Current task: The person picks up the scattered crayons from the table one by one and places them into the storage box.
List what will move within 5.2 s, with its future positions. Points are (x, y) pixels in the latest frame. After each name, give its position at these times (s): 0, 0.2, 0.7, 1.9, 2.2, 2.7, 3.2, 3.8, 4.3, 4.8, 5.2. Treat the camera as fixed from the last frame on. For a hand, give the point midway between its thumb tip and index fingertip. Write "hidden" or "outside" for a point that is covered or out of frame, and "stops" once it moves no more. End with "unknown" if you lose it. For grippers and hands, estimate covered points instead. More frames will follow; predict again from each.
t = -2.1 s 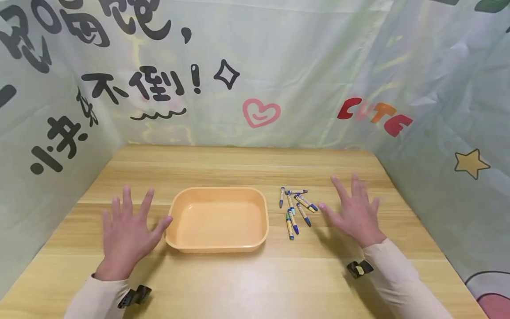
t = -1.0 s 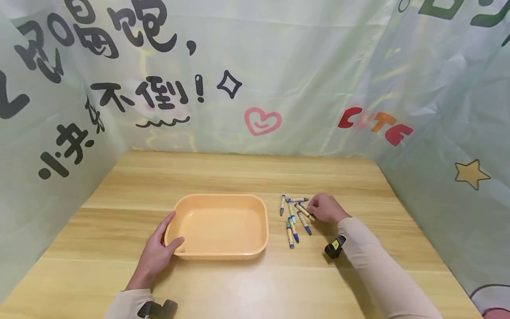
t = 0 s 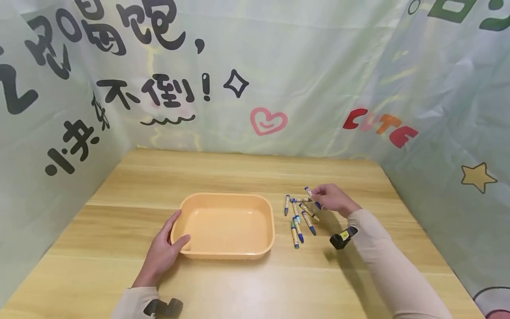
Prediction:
blue crayon with yellow wrapper: (313, 198) (311, 196) (306, 191) (273, 192) (264, 195) (250, 199) (240, 208) (235, 222) stops
right hand: (316, 198) (314, 194) (308, 189) (275, 190) (266, 193) (251, 198) (241, 210) (236, 223) (234, 224) (233, 215) (245, 201)

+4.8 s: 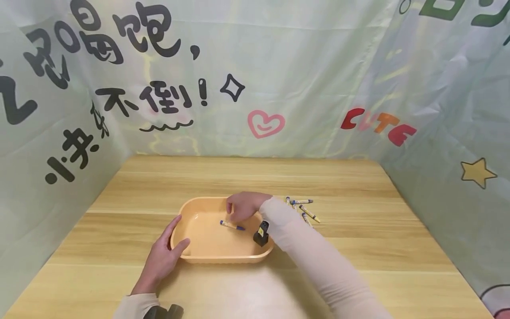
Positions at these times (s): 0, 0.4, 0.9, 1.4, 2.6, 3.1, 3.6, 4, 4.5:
yellow crayon with yellow wrapper: (310, 214) (310, 214) (310, 214) (310, 214) (308, 208) (299, 204) (289, 198) (279, 197) (269, 199)
right hand: (232, 218) (243, 203) (275, 191) (304, 203) (310, 207) (298, 199) (288, 194) (278, 193) (267, 195)

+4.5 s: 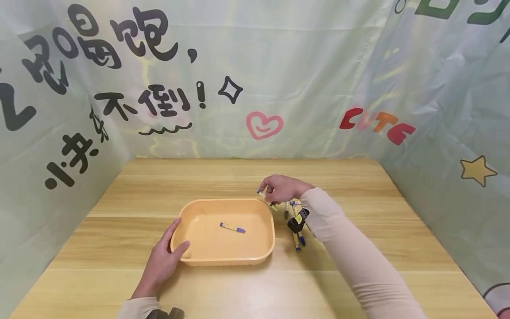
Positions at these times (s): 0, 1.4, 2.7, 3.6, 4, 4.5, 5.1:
yellow crayon with yellow wrapper: (268, 200) (245, 215) (239, 225) stops
right hand: (266, 196) (245, 213) (239, 226) (260, 196) (286, 193) (305, 202) (305, 205)

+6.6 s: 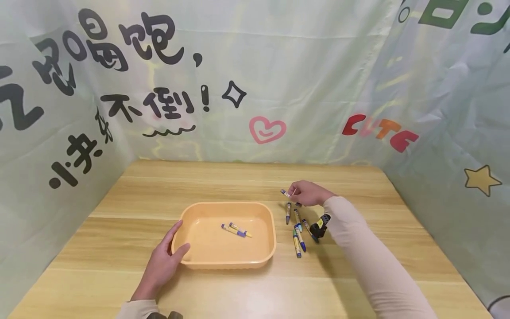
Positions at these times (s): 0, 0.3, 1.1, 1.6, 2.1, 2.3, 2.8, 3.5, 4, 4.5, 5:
dark crayon with yellow wrapper: (292, 198) (284, 195) (270, 196) (263, 198) (251, 203) (248, 205) (240, 215) (233, 227) (236, 228) stops
right hand: (294, 198) (287, 197) (272, 195) (263, 196) (252, 203) (249, 204) (241, 214) (236, 228) (237, 233) (238, 231) (246, 218)

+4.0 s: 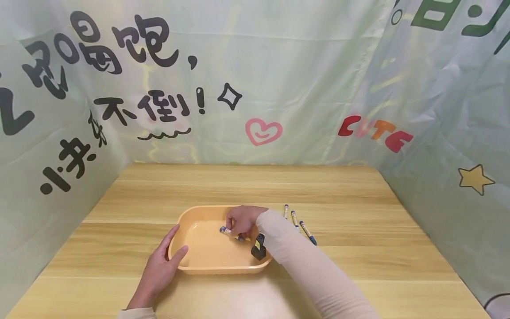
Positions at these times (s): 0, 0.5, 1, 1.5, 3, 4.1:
gray-blue crayon with yellow wrapper: (285, 213) (285, 213) (285, 213) (285, 213) (283, 215) (278, 203)
right hand: (234, 236) (235, 234) (243, 221) (270, 204) (286, 212) (282, 198)

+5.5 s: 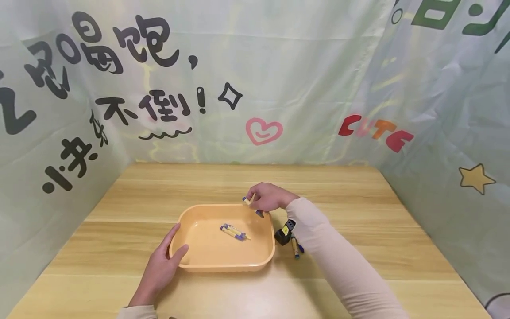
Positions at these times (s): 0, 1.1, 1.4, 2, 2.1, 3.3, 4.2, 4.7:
gray-blue crayon with yellow wrapper: (253, 207) (232, 233) (231, 236) (232, 242) stops
right hand: (251, 206) (236, 235) (233, 238) (231, 234) (231, 232) (274, 200) (309, 224) (308, 224)

